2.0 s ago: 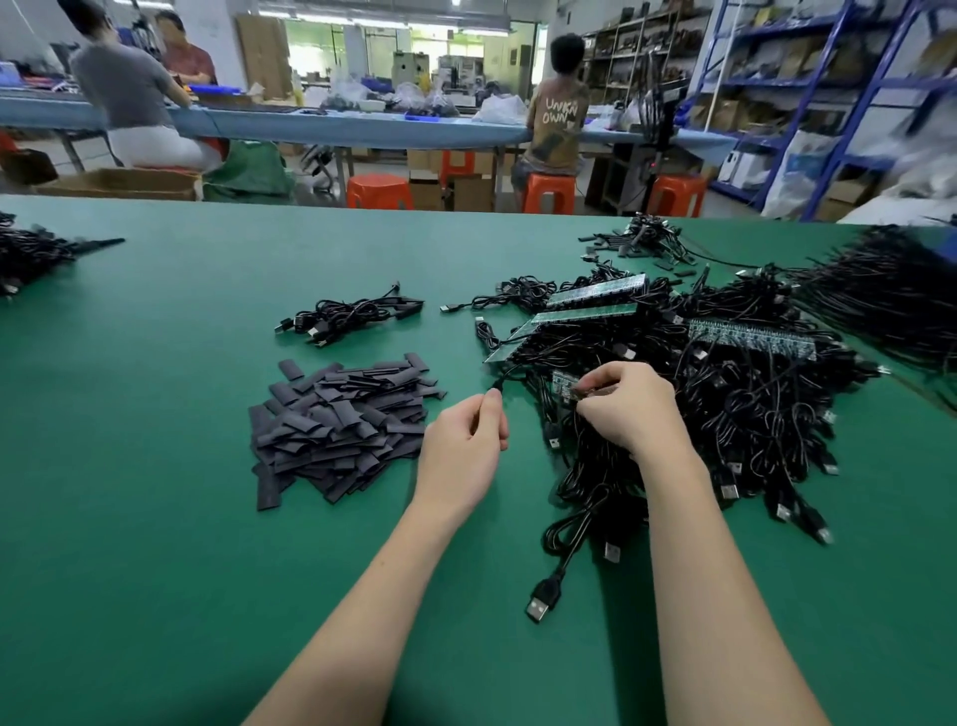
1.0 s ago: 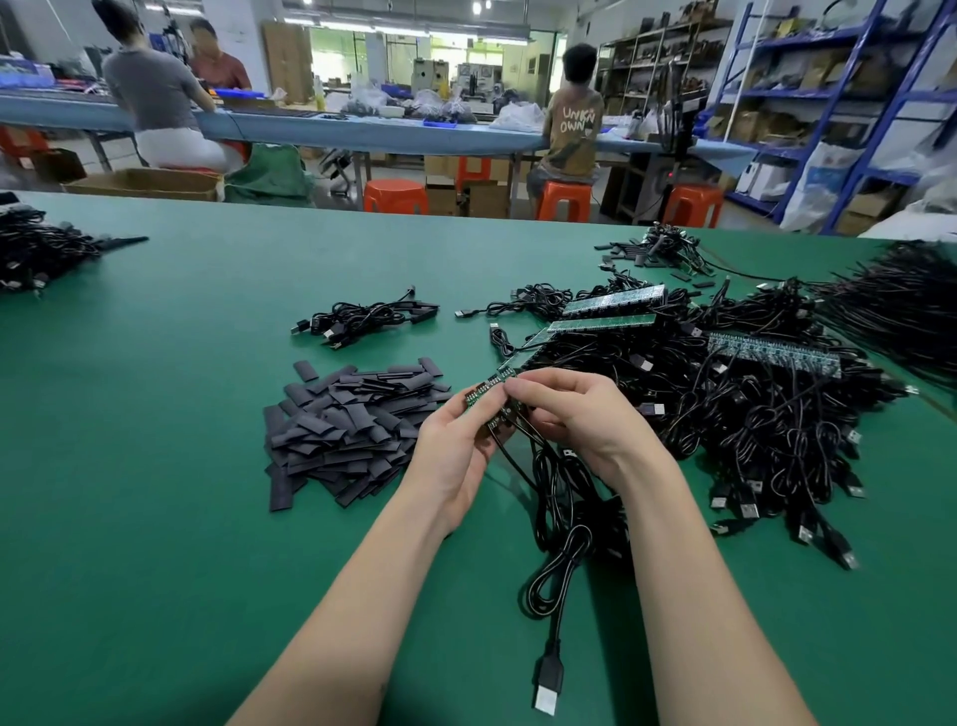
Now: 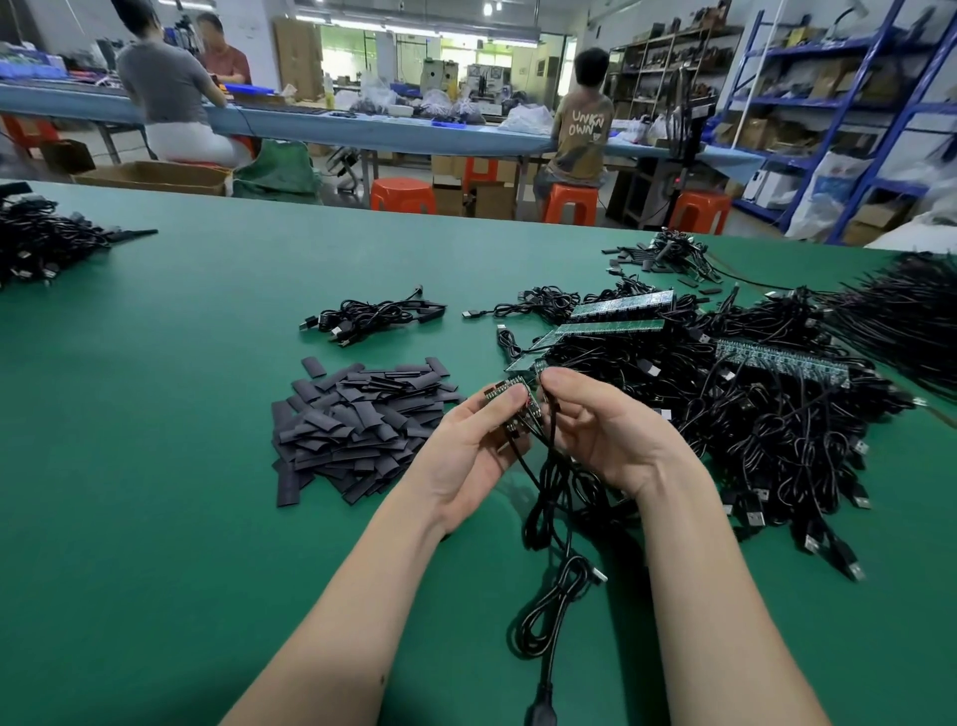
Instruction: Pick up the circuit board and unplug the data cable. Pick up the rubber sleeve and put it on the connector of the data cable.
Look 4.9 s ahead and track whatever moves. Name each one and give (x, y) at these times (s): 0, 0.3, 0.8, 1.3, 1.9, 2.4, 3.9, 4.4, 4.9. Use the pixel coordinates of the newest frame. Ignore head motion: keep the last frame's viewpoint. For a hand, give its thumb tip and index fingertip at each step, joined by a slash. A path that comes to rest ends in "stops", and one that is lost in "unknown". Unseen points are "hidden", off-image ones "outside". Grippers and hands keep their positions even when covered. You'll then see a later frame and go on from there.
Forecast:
small green circuit board with attached cables: (510, 397) (511, 396) (515, 395) (532, 392) (511, 418) hidden hidden hidden hidden
black coiled USB data cable: (550, 491) (553, 446) (561, 434) (569, 407) (531, 376) (513, 383) hidden hidden (505, 495)
left hand: (531, 394)/(543, 386) (534, 395)/(535, 388) (538, 400)/(533, 394) (546, 407)/(528, 384) (600, 487)/(546, 478) (575, 455)/(550, 465) unknown
right hand: (536, 379)/(534, 378) (589, 314)/(586, 312) (575, 318)/(574, 318) (606, 293)/(608, 295) (557, 286)/(559, 289) (541, 296)/(541, 304) (412, 443)/(416, 429) (413, 449)/(425, 448) (497, 343)/(492, 302)

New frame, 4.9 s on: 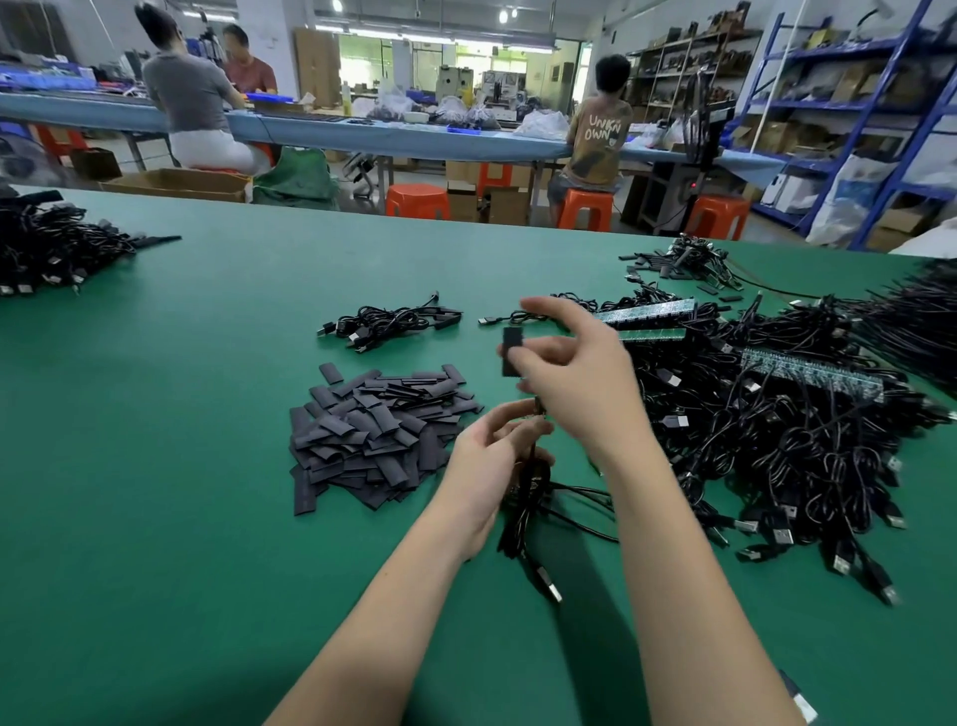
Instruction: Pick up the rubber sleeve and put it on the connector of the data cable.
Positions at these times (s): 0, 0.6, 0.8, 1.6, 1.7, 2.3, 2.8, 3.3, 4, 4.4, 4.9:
flat dark rubber sleeve: (511, 352) (569, 357) (569, 359) (568, 361) (567, 362) (562, 382) (578, 371) (584, 374) (579, 405) (585, 399) (586, 397)
left hand: (540, 426)/(545, 410) (543, 424)/(550, 409) (543, 422)/(551, 409) (543, 426)/(552, 413) (541, 426)/(549, 411) (540, 422)/(548, 405) (539, 418)/(556, 405) (539, 419)/(558, 406) (541, 430)/(561, 422) stops
right hand: (517, 352)/(512, 311) (568, 363)/(576, 344) (567, 363)/(576, 342) (571, 363)/(575, 337) (569, 366)/(577, 343) (563, 366)/(554, 381) (570, 364)/(567, 360) (569, 368)/(569, 366) (576, 386)/(568, 397) (582, 381)/(572, 393) (581, 381)/(578, 391)

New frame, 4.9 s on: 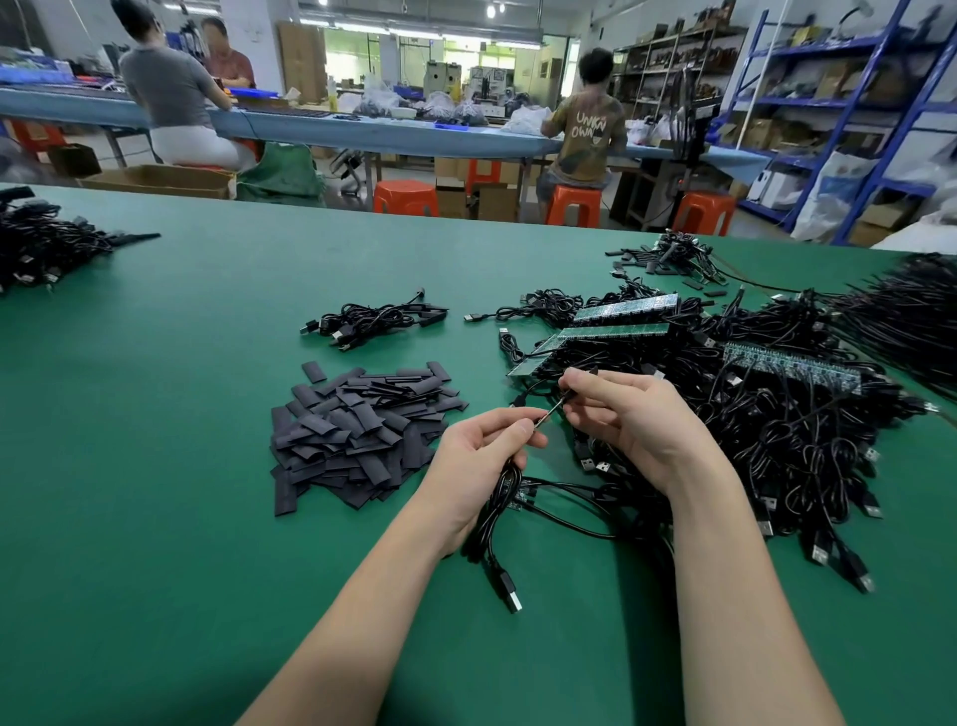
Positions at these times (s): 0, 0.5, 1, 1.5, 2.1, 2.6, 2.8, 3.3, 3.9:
flat dark rubber sleeve: (570, 392) (573, 376) (575, 374) (571, 376) (562, 395) (555, 385) (556, 383) (548, 386) (540, 391)
left hand: (528, 426)/(548, 416) (525, 423)/(543, 414) (524, 421)/(542, 412) (524, 420)/(543, 411) (526, 419)/(534, 409) (533, 423)/(528, 411) (530, 420)/(531, 408) (530, 421)/(528, 413) (530, 418)/(520, 415)
right hand: (564, 376)/(562, 386) (553, 376)/(562, 395) (553, 374)/(557, 383) (551, 381)/(552, 382) (545, 391)/(540, 395) (544, 380)/(543, 390) (549, 378)/(544, 387) (537, 385)/(535, 395) (527, 392)/(529, 405)

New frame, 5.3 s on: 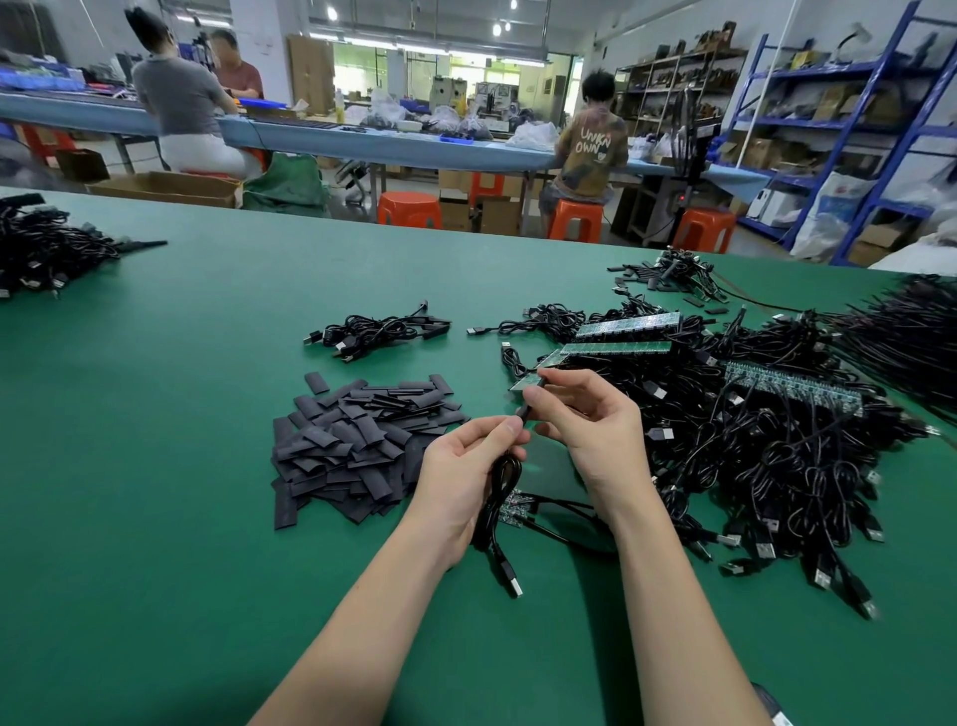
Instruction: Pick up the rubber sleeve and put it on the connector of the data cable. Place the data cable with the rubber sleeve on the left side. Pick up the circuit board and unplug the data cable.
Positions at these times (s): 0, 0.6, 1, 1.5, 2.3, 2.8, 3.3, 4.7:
small green circuit board with attached cables: (517, 509) (517, 509) (517, 509) (517, 509) (517, 509) (517, 509) (516, 518) (512, 425)
black coiled USB data cable: (496, 501) (495, 501) (497, 501) (529, 470) (428, 324) (379, 340) stops
flat dark rubber sleeve: (529, 398) (527, 395) (528, 393) (575, 384) hidden hidden hidden hidden
left hand: (515, 426)/(522, 425) (515, 425)/(520, 425) (515, 424)/(520, 424) (547, 458)/(541, 432) (409, 335)/(404, 323) (512, 365)/(508, 361) (510, 444)/(502, 464) (520, 424)/(523, 409)
right hand: (529, 394)/(537, 379) (523, 393)/(529, 375) (525, 392)/(529, 373) (578, 371)/(592, 356) (528, 401)/(517, 406) (508, 412)/(501, 419) (521, 500)/(526, 483) (509, 394)/(512, 405)

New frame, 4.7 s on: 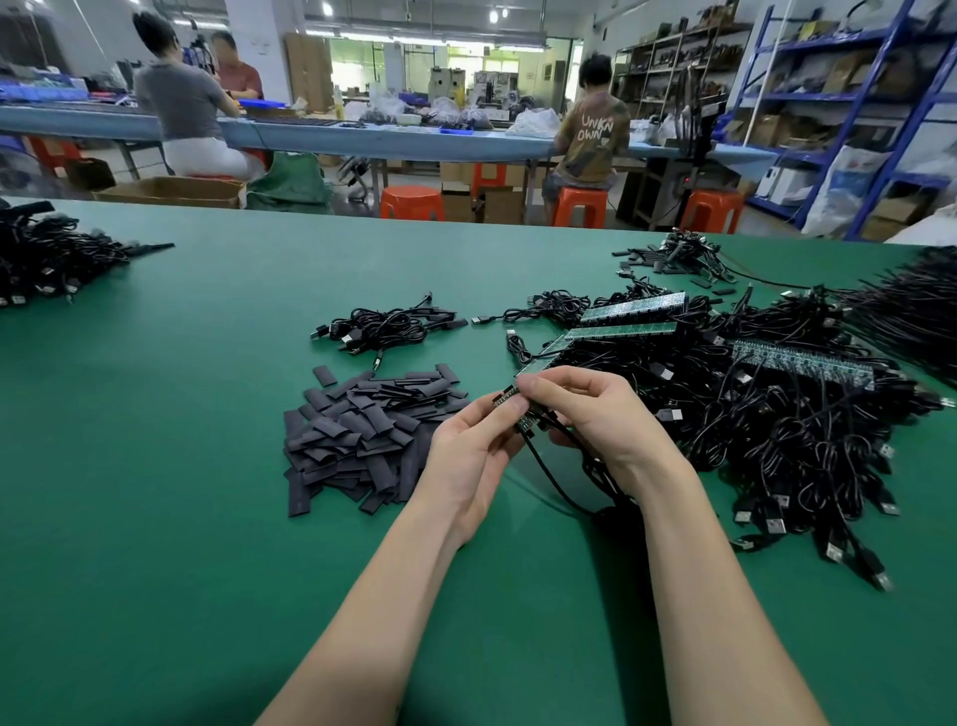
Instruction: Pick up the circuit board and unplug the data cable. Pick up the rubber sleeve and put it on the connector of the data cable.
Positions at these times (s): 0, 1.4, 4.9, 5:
small green circuit board with attached cables: (516, 404) (522, 407) hidden (561, 445)
black coiled USB data cable: (616, 501) (638, 515) hidden (542, 574)
flat dark rubber sleeve: hidden hidden (471, 358) (509, 349)
right hand: (514, 378)/(518, 389) (569, 329)/(573, 354) (474, 350)/(468, 344) (516, 342)/(509, 334)

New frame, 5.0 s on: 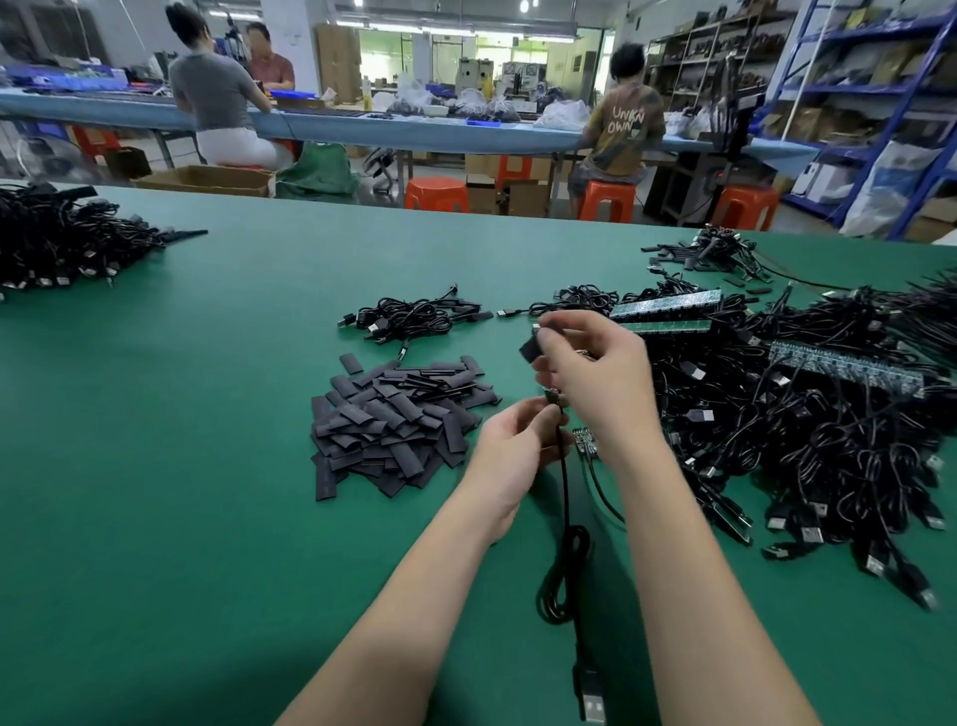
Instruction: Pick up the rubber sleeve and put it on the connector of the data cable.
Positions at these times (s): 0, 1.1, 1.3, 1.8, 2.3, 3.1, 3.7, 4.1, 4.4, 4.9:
black coiled USB data cable: (564, 572) (558, 576) (556, 576) (556, 576) (554, 580) (554, 580) (552, 574) (550, 572) stops
flat dark rubber sleeve: (538, 343) (598, 356) (599, 355) (599, 356) (606, 394) (590, 397) (589, 370) (597, 375) (596, 377) (589, 385)
left hand: (550, 410)/(567, 405) (560, 414)/(553, 399) (560, 415)/(555, 398) (559, 416)/(559, 400) (579, 429)/(587, 413) (574, 424)/(568, 421) (569, 410)/(578, 410) (579, 418)/(572, 408) (582, 422)/(576, 415) (579, 421)/(573, 417)
right hand: (546, 336)/(539, 328) (585, 371)/(589, 347) (586, 369)/(593, 344) (583, 366)/(596, 340) (605, 396)/(612, 369) (586, 389)/(587, 377) (587, 379)/(576, 364) (594, 382)/(584, 370) (589, 386)/(584, 376) (584, 401)/(578, 389)

